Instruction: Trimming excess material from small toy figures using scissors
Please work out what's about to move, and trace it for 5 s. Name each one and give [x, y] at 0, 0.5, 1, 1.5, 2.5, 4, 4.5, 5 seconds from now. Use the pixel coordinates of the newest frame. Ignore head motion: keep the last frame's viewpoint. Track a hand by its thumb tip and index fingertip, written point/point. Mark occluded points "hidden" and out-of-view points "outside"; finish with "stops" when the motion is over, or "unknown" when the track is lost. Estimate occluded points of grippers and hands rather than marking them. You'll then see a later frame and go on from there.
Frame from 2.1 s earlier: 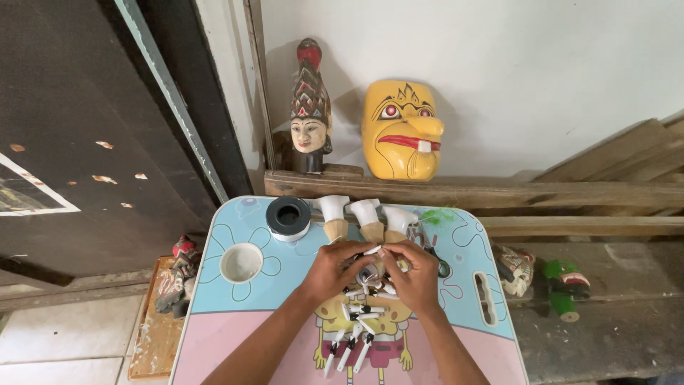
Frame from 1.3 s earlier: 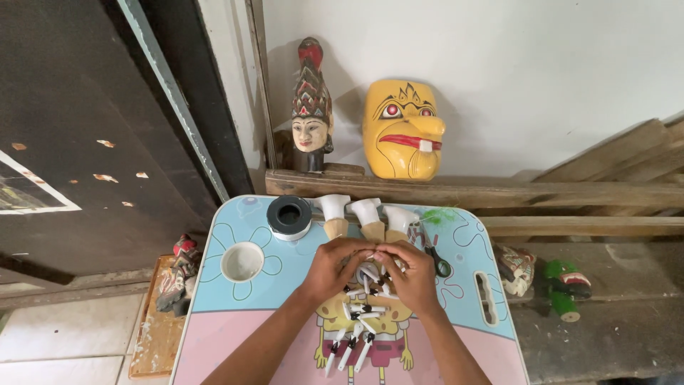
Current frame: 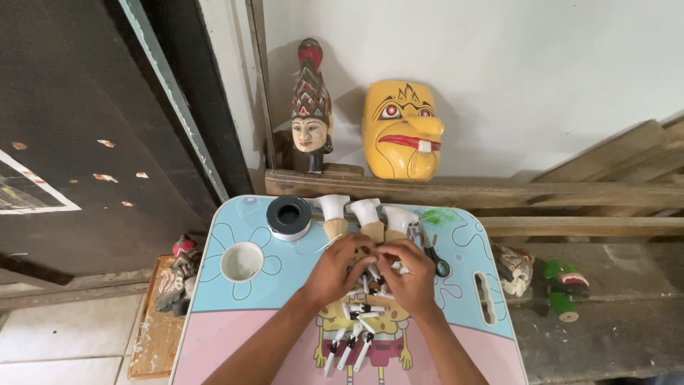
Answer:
white jointed puppet arm with black bands: [373, 263] [377, 259] [374, 260] [364, 256] [370, 254] [376, 247] stops
left hand: [376, 257]/[376, 248] [374, 256]/[379, 250] [375, 260]/[379, 253] [377, 259]/[360, 236] [370, 244]/[372, 223] [376, 265]/[379, 247] [381, 260]/[382, 244] [382, 260]/[383, 244]
right hand: [379, 252]/[375, 248] [398, 244]/[392, 242] [409, 239]/[406, 239] [401, 241]/[398, 239] [404, 242]/[401, 240] [400, 241]/[398, 241] [405, 238]/[401, 238] [386, 249]/[383, 249]

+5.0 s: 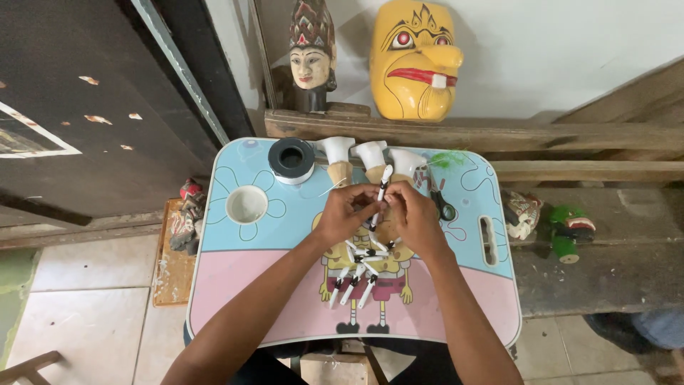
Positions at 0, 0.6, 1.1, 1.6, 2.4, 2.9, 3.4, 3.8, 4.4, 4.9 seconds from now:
left hand: [385, 207]/[386, 191] [382, 202]/[382, 187] [383, 201]/[386, 187] [377, 195]/[379, 191] [378, 198]/[382, 191] [375, 194]/[381, 191] [375, 194]/[381, 195] [384, 200]/[385, 196] [377, 197]/[379, 197] [376, 201]/[377, 188]

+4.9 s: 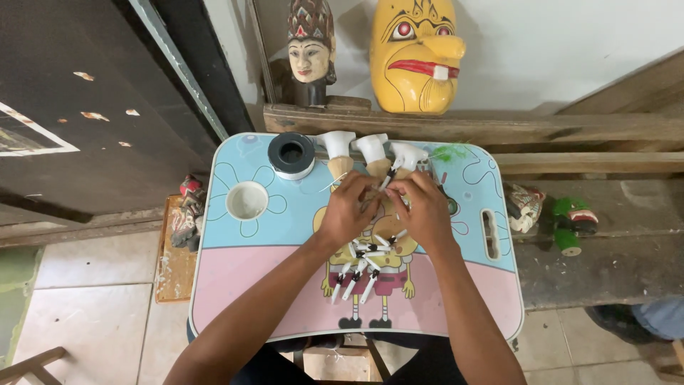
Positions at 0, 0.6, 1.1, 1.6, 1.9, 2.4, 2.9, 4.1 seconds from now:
left hand: [378, 196]/[379, 183] [376, 182]/[379, 204] [378, 184]/[382, 190] [375, 192]/[377, 188] [378, 195]/[377, 190] [382, 201]/[381, 196] [380, 198]/[379, 199] [382, 204]/[379, 200]
right hand: [388, 192]/[391, 190] [382, 193]/[385, 191] [380, 197]/[378, 192] [392, 191]/[389, 191] [391, 187]/[390, 184] [393, 185]/[392, 181] [388, 186]/[384, 181] [394, 186]/[393, 181]

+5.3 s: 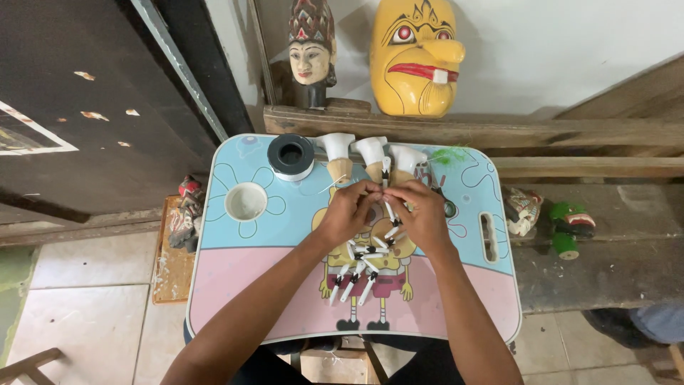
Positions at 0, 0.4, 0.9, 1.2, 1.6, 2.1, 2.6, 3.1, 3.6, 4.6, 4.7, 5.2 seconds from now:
left hand: [379, 196]/[382, 196] [378, 196]/[379, 190] [378, 196]/[381, 192] [381, 198]/[382, 192] [379, 195]/[382, 192] [377, 198]/[377, 197] [374, 195]/[373, 196] [381, 198]/[378, 191] [375, 188]/[374, 189] [360, 181]/[369, 186] [360, 180]/[369, 185] [368, 184]/[375, 190]

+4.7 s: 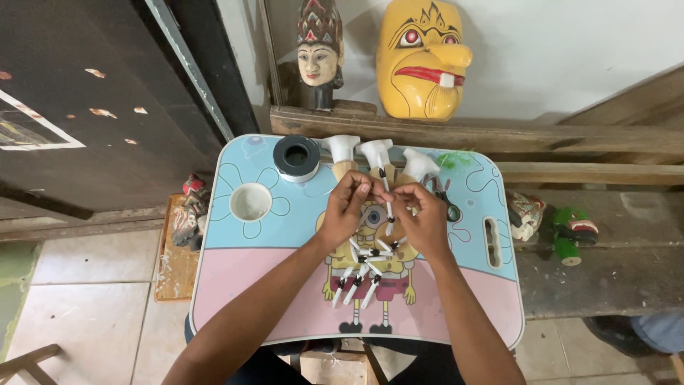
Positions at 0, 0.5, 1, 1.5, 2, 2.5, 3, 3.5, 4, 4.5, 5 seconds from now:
left hand: [366, 183]/[374, 188] [374, 187]/[381, 192] [378, 190]/[383, 198] [374, 189]/[377, 196] [391, 207]/[389, 191] [384, 197]/[390, 193] [387, 200]/[390, 201] [382, 198]/[385, 199] [381, 196]/[386, 199] [378, 194]/[382, 200] [381, 196]/[382, 204]

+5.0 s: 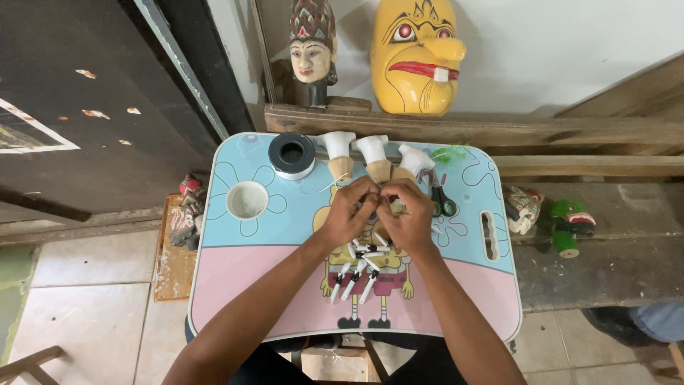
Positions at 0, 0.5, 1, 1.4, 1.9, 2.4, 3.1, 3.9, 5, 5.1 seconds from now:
left hand: [376, 192]/[377, 200] [375, 192]/[378, 194] [377, 191]/[379, 191] [381, 188]/[383, 189] [382, 193]/[382, 180] [383, 194]/[382, 183] [381, 189]/[383, 184] [382, 193]/[383, 191] [387, 195]/[390, 191] [386, 196]/[391, 192]
right hand: [384, 195]/[379, 195] [391, 191]/[387, 190] [391, 188]/[387, 187] [388, 187]/[384, 185] [387, 187]/[383, 185] [385, 187]/[380, 187] [388, 185]/[382, 186] [385, 191]/[383, 188] [390, 190]/[389, 186] [391, 189]/[390, 184]

